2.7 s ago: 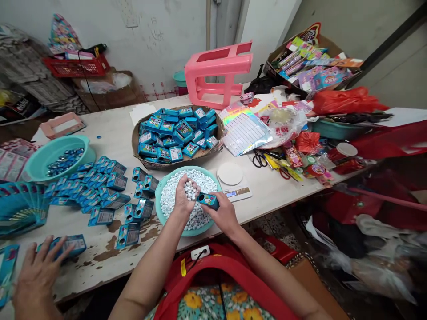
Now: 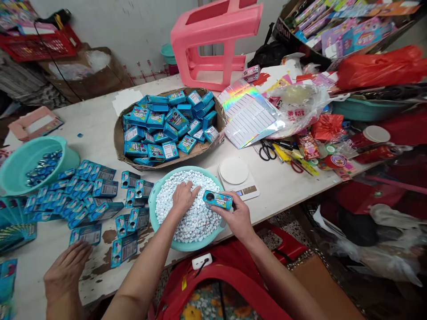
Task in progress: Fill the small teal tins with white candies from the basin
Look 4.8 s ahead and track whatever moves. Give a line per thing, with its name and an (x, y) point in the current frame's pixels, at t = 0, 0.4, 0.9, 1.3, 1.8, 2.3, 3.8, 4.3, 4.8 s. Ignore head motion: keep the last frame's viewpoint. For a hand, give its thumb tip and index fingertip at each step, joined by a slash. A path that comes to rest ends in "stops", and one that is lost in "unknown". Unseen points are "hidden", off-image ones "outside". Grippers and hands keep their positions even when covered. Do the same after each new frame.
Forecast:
small teal tin: (218, 200) (208, 200) (194, 201) (195, 205) (197, 203) (202, 199) (197, 203) (207, 200) (241, 168)
left hand: (199, 187)/(194, 188) (179, 179)/(181, 185) (172, 178)/(172, 183) (173, 174)/(176, 184) (174, 174)/(180, 181) (177, 174)/(184, 178) (179, 175)/(185, 189) (173, 174)/(179, 189) (162, 157)/(163, 146)
right hand: (214, 206)/(219, 194) (204, 205)/(208, 194) (190, 206)/(191, 195) (192, 208)/(192, 197) (194, 207)/(195, 196) (197, 206)/(200, 193) (195, 208)/(195, 197) (204, 209)/(209, 194) (241, 168)/(245, 163)

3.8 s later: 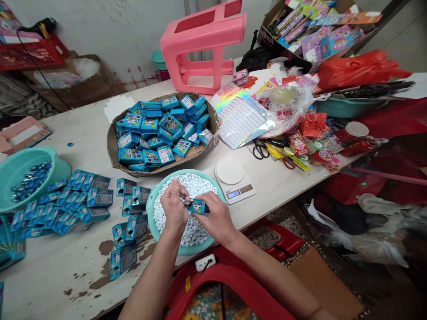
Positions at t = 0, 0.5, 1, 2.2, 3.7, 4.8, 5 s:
small teal tin: (197, 206) (206, 203) (236, 169) stops
small teal tin: (151, 157) (151, 157) (153, 153) (231, 211) (191, 202) (205, 199) (208, 197)
left hand: (178, 179)/(184, 193) (172, 179)/(178, 193) (158, 162)/(159, 151) (187, 192)/(182, 189) (170, 178)/(172, 185) (183, 174)/(187, 180) (186, 173)/(188, 179)
right hand: (195, 211)/(194, 200) (204, 211)/(208, 196) (237, 169)/(241, 163) (224, 218)/(227, 207) (187, 208)/(187, 195) (198, 206)/(200, 194) (200, 206)/(202, 193)

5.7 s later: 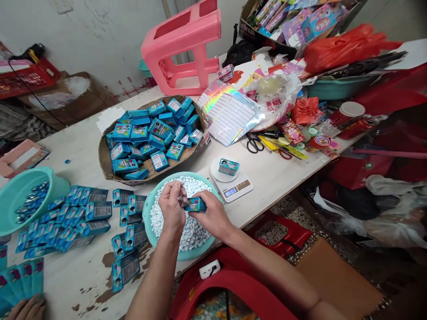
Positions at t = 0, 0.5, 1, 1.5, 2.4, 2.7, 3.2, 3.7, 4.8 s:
small teal tin: (229, 167) (229, 167) (229, 167) (229, 167) (229, 167) (231, 165) (90, 205) hidden (108, 229)
small teal tin: (195, 204) (235, 198) (265, 195) (265, 194) (274, 198) (272, 201) (256, 200) (234, 201) (190, 207)
left hand: (179, 181)/(182, 185) (190, 200)/(188, 200) (186, 189)/(185, 192) (223, 158)/(226, 160) (198, 185)/(197, 187) (230, 166)/(233, 155) (102, 205)/(78, 204) unknown
right hand: (191, 210)/(192, 199) (232, 204)/(238, 192) (263, 194)/(271, 187) (264, 193)/(270, 187) (275, 196)/(282, 191) (272, 199)/(279, 193) (251, 200)/(259, 192) (226, 206)/(232, 193) (185, 212)/(183, 202)

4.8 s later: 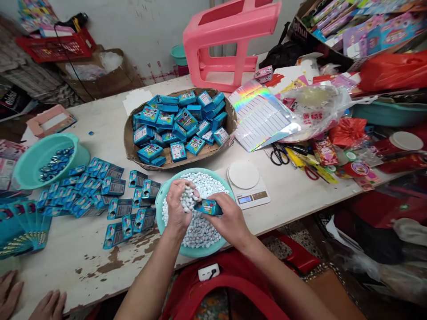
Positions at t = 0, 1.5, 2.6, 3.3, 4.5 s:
small teal tin: (207, 207) (208, 202) (251, 170) stops
small teal tin: (178, 151) (178, 151) (180, 147) (259, 221) (250, 222)
left hand: (185, 185)/(186, 186) (188, 169)/(190, 184) (191, 148)/(178, 144) (220, 210)/(219, 199) (197, 177)/(200, 182)
right hand: (207, 212)/(207, 201) (207, 207)/(212, 195) (277, 181)/(285, 176) (257, 222)/(253, 212) (254, 236)/(253, 211)

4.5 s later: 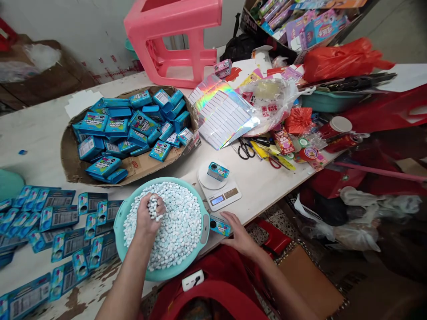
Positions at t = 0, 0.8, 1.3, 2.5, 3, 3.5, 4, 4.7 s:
small teal tin: (218, 172) (183, 202) (179, 206) (216, 173) stops
left hand: (154, 194)/(159, 198) (131, 182)/(138, 197) (137, 181)/(148, 198) (155, 188)/(155, 193) (154, 183)/(159, 193) (205, 144)/(207, 156) (206, 143)/(209, 154) (200, 143)/(202, 155)
right hand: (224, 241)/(222, 215) (177, 209)/(177, 195) (176, 212)/(171, 198) (239, 184)/(240, 179) (238, 189)/(240, 185) (242, 189)/(243, 185) (245, 191)/(245, 188) (243, 193)/(243, 191)

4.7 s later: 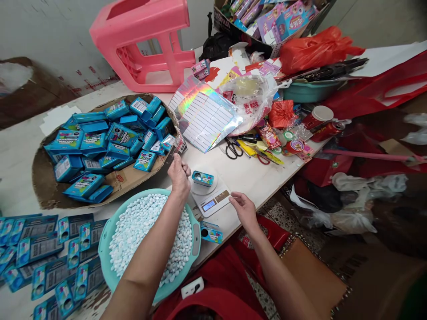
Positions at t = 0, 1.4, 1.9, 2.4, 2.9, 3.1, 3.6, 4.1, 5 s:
small teal tin: (203, 179) (190, 181) (8, 248) (43, 256) stops
small teal tin: (211, 233) (211, 231) (220, 226) (216, 216) (182, 232) (171, 239) (152, 246) (149, 240) (152, 244)
left hand: (176, 153)/(182, 164) (195, 188)/(190, 177) (21, 247)/outside (99, 224)/(99, 217) (157, 220)/(155, 220) (138, 223)/(141, 227) (99, 240)/(108, 245) (101, 231)/(110, 242) (105, 233)/(114, 236)
right hand: (231, 198)/(232, 195) (209, 238)/(208, 228) (217, 234)/(222, 221) (213, 226)/(220, 213) (177, 243)/(180, 227) (166, 251)/(165, 234) (139, 264)/(138, 248) (140, 255)/(140, 238) (139, 259)/(138, 242)

